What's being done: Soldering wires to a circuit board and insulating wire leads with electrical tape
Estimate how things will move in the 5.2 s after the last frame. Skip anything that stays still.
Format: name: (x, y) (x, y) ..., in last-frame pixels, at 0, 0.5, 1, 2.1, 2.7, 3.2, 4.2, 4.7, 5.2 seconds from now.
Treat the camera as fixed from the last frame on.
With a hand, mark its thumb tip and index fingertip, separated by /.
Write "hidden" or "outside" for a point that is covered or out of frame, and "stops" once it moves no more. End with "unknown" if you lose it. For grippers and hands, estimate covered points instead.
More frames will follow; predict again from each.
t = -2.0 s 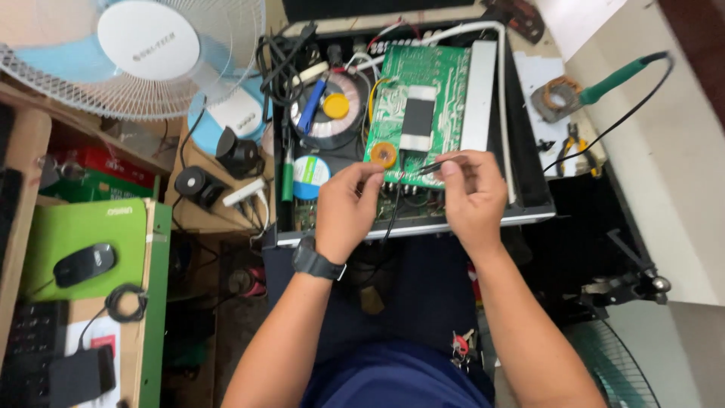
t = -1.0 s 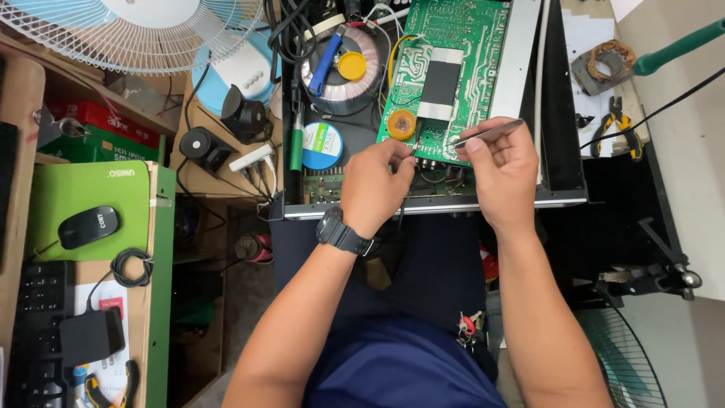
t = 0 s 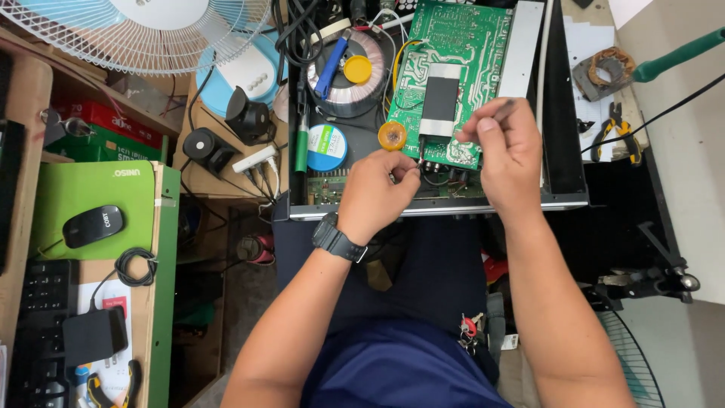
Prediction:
metal tweezers: (489, 119) (461, 101) (433, 84) stops
black rectangular module with white ends: (439, 100) (441, 104) (448, 118) (453, 125) (455, 124) (455, 124) (459, 117) (453, 120) (453, 124)
thin black cable with stripped leads: (412, 181) (428, 181) (410, 177) (400, 175) (398, 175) (400, 175) (402, 171) (403, 169) (409, 179)
left hand: (413, 173)/(413, 170) (430, 188)/(429, 184) (403, 184)/(404, 180) (394, 182)/(395, 181) (391, 185)/(393, 186) (392, 181)/(393, 178) (389, 176)/(399, 176) (389, 175)/(398, 176) (398, 194)/(409, 183)
right hand: (488, 115)/(481, 114) (483, 147)/(433, 128) (477, 117)/(438, 122) (485, 104)/(501, 95) (455, 79)/(447, 65) (430, 173)/(426, 164) (415, 159)/(422, 162) (417, 164)/(421, 166) (418, 168)/(421, 171)

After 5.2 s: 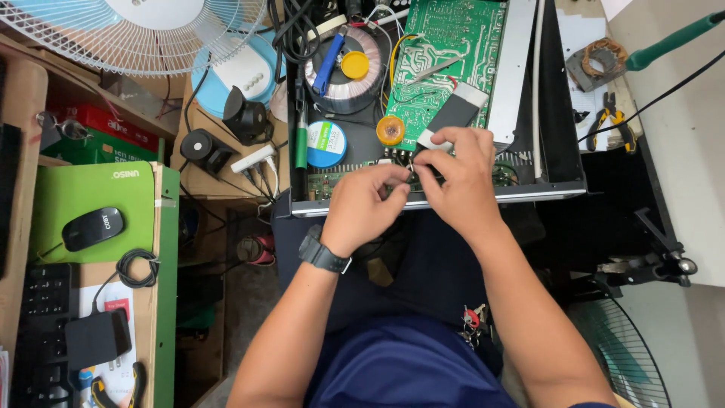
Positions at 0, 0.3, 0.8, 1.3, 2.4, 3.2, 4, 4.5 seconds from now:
thin black cable with stripped leads: (410, 172) (420, 188) (424, 178) (428, 160) (435, 171) (404, 168) (404, 166) (416, 168)
left hand: (400, 188)/(410, 177) (411, 199)/(420, 189) (413, 186)/(420, 178) (416, 166)/(425, 160) (429, 186)/(436, 167) (389, 178)/(399, 167) (394, 177)/(400, 165) (410, 178)/(415, 164)
right hand: (418, 161)/(421, 164) (436, 179)/(438, 177) (438, 170)/(439, 165) (433, 148)/(439, 150) (440, 148)/(441, 147) (411, 165)/(413, 162) (409, 152)/(410, 156) (425, 149)/(421, 153)

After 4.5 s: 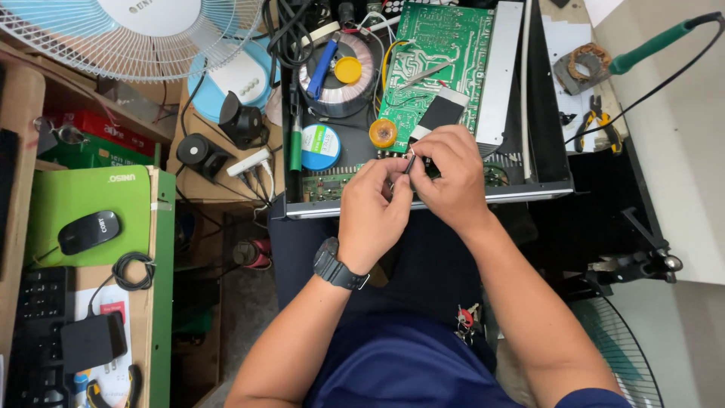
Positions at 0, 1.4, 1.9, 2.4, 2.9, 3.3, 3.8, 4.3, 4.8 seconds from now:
thin black cable with stripped leads: (408, 168) (395, 173) (393, 170) (390, 179) (386, 191) (382, 202) (382, 202) (382, 202) hidden
red electrical tape roll: hidden hidden hidden outside outside (417, 105) (340, 246) (378, 247) (343, 259)
left hand: (401, 178)/(407, 165) (387, 185)/(392, 174) (397, 168)/(389, 173) unknown
right hand: (416, 149)/(413, 154) (444, 149)/(419, 125) outside outside outside (447, 126)/(458, 96) (351, 264)/(351, 210) (393, 232)/(388, 229) (362, 227)/(360, 225)

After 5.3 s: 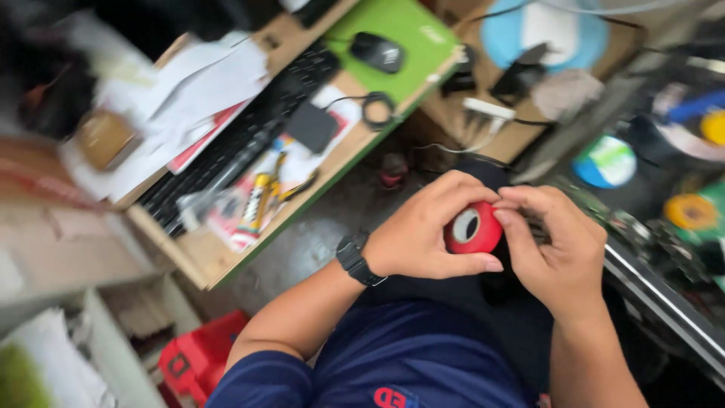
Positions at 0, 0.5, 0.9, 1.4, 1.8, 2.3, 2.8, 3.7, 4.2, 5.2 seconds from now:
red electrical tape roll: (473, 229) (390, 216) (358, 223) (371, 214) (421, 205) (415, 181) (338, 157) (336, 153) (341, 158) (368, 129)
orange plastic lid: hidden hidden hidden hidden hidden hidden hidden hidden outside (420, 27)
black plastic tub of small tools: hidden hidden hidden hidden hidden hidden hidden hidden outside (426, 50)
left hand: (496, 271)/(499, 199) (417, 241)/(395, 201) (382, 249)/(369, 208) (393, 237)/(381, 205) (441, 230)/(437, 186) (430, 204)/(437, 165) (364, 162)/(363, 135) (359, 159)/(354, 134) (365, 161)/(364, 127) (394, 129)/(378, 98)
right hand: (509, 207)/(507, 196) (408, 184)/(404, 191) (374, 196)/(365, 198) (429, 167)/(420, 165) (464, 185)/(471, 199) (473, 171)/(470, 163) (411, 49)/(407, 39) outside outside (413, 85)/(446, 45)

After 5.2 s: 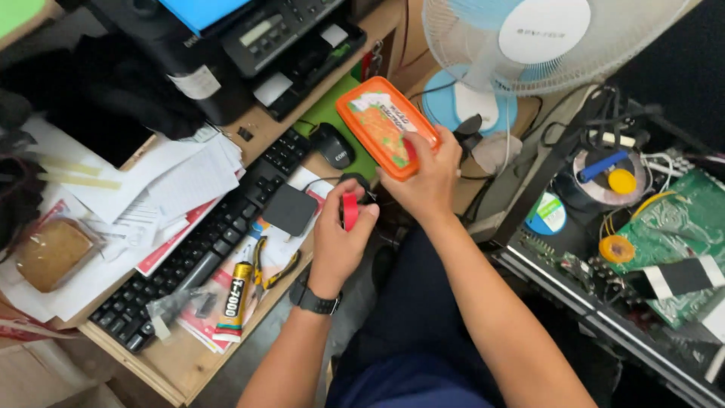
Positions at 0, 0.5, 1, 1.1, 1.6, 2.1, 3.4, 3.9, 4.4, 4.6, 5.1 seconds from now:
red electrical tape roll: (349, 211) (364, 191) (370, 195) (372, 196) (280, 229) (260, 213) (350, 183) (364, 182) stops
orange plastic lid: (387, 126) (373, 126) (371, 120) (370, 116) (297, 158) (227, 172) (238, 184) stops
black plastic tub of small tools: (387, 136) (369, 136) (364, 132) (360, 140) (369, 135) stops
left hand: (374, 210)/(353, 182) (389, 190)/(357, 155) (397, 194)/(357, 162) (398, 196)/(360, 163) (312, 219)/(279, 184) (277, 202)/(234, 185) (372, 177)/(342, 151) (384, 179)/(360, 147) stops
right hand: (381, 166)/(408, 135) (376, 183)/(383, 150) (368, 166)/(376, 140) (374, 158)/(380, 135) (373, 136)/(358, 139) (286, 176)/(283, 164) (411, 151)/(405, 149) (421, 144)/(412, 145) (408, 145)/(386, 148) (396, 135)/(382, 137) (377, 124)/(363, 107)

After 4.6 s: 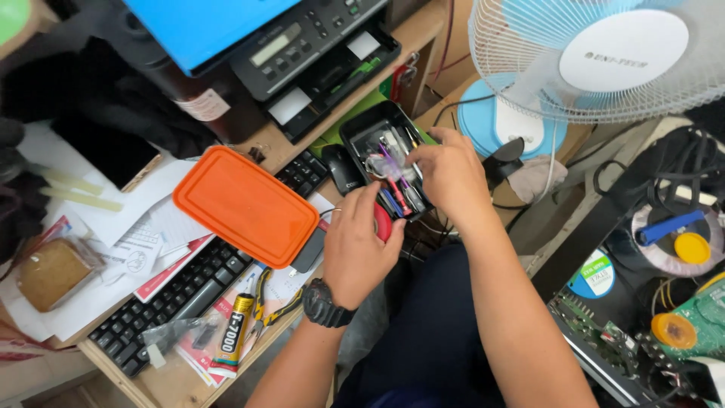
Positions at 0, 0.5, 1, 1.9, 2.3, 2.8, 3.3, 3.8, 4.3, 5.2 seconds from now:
red electrical tape roll: (382, 223) (382, 218) (382, 220) (582, 383) outside (602, 350) (579, 336) (624, 375) (621, 392) (635, 401)
small silver cutter: hidden hidden (399, 118) (625, 364) outside (677, 343) (618, 271) outside outside (709, 404)
left hand: (403, 223)/(380, 183) (400, 222)/(379, 182) (401, 225)/(379, 182) outside/(627, 375) outside (636, 379)/(639, 332) (593, 354)/(596, 310) outside/(650, 351) outside/(650, 359) outside/(674, 394)
right hand: (424, 162)/(408, 163) (403, 144)/(391, 124) (390, 132)/(386, 104) (635, 378)/(624, 350) outside/(660, 392) (642, 336)/(652, 328) (608, 285)/(616, 274) (642, 380)/(641, 355) (649, 381)/(645, 380) (673, 376)/(668, 355)

